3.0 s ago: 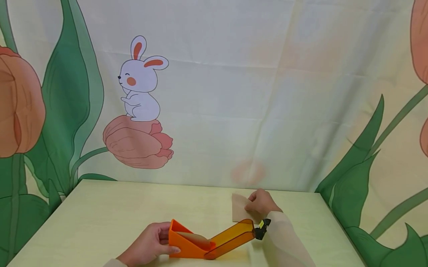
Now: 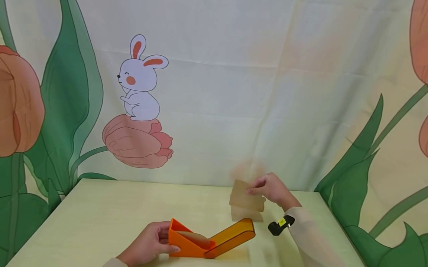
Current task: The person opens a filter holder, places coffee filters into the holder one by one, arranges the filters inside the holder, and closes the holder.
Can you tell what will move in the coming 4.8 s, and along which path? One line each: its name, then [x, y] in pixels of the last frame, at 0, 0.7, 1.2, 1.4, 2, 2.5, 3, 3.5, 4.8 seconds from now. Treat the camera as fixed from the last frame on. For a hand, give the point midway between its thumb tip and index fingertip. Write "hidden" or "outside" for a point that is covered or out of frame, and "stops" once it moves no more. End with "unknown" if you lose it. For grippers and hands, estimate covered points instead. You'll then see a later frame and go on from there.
brown paper coffee filter: [245, 197] [233, 198] [220, 204] [214, 209] [204, 218] [201, 222] [196, 226] [190, 228] [187, 234]
right hand: [239, 185] [228, 186] [216, 190] [211, 194] [202, 202] [197, 206] [194, 211] [190, 217] [189, 229]

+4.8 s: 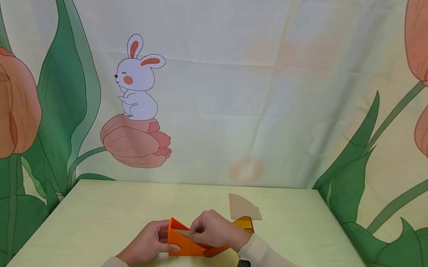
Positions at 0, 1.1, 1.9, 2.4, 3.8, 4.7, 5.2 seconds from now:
right hand: [188, 228] [187, 225] [186, 225] [188, 227] [190, 224] [196, 219] [221, 190]

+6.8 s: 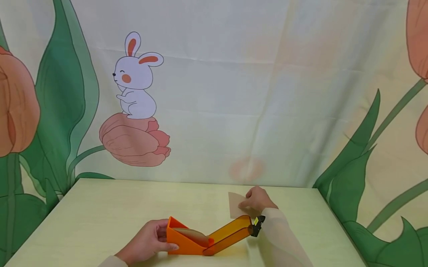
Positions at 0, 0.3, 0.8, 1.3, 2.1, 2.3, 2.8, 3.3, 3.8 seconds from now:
brown paper coffee filter: [239, 206] [239, 206] [239, 206] [239, 204] [241, 204] [241, 205] [241, 203] [241, 198] [235, 196]

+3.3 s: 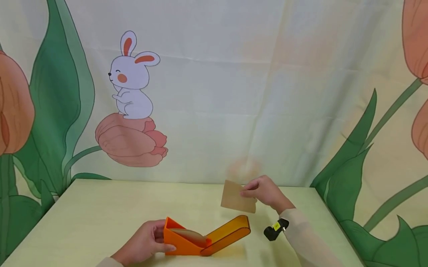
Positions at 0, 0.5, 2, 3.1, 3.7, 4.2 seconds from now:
brown paper coffee filter: [237, 198] [231, 196] [200, 215] [190, 225] [187, 227] [186, 228]
right hand: [233, 187] [228, 187] [200, 202] [190, 212] [187, 216] [186, 219]

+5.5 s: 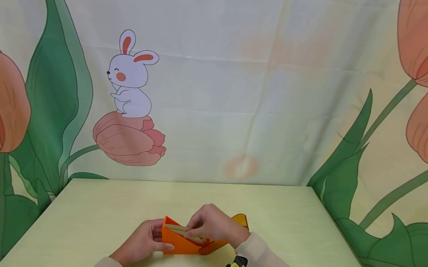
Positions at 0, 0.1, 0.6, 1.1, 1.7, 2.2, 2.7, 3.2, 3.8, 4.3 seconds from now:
right hand: [184, 224] [184, 225] [183, 224] [183, 225] [185, 223] [201, 211] [221, 213] [227, 214] [214, 208] [198, 207]

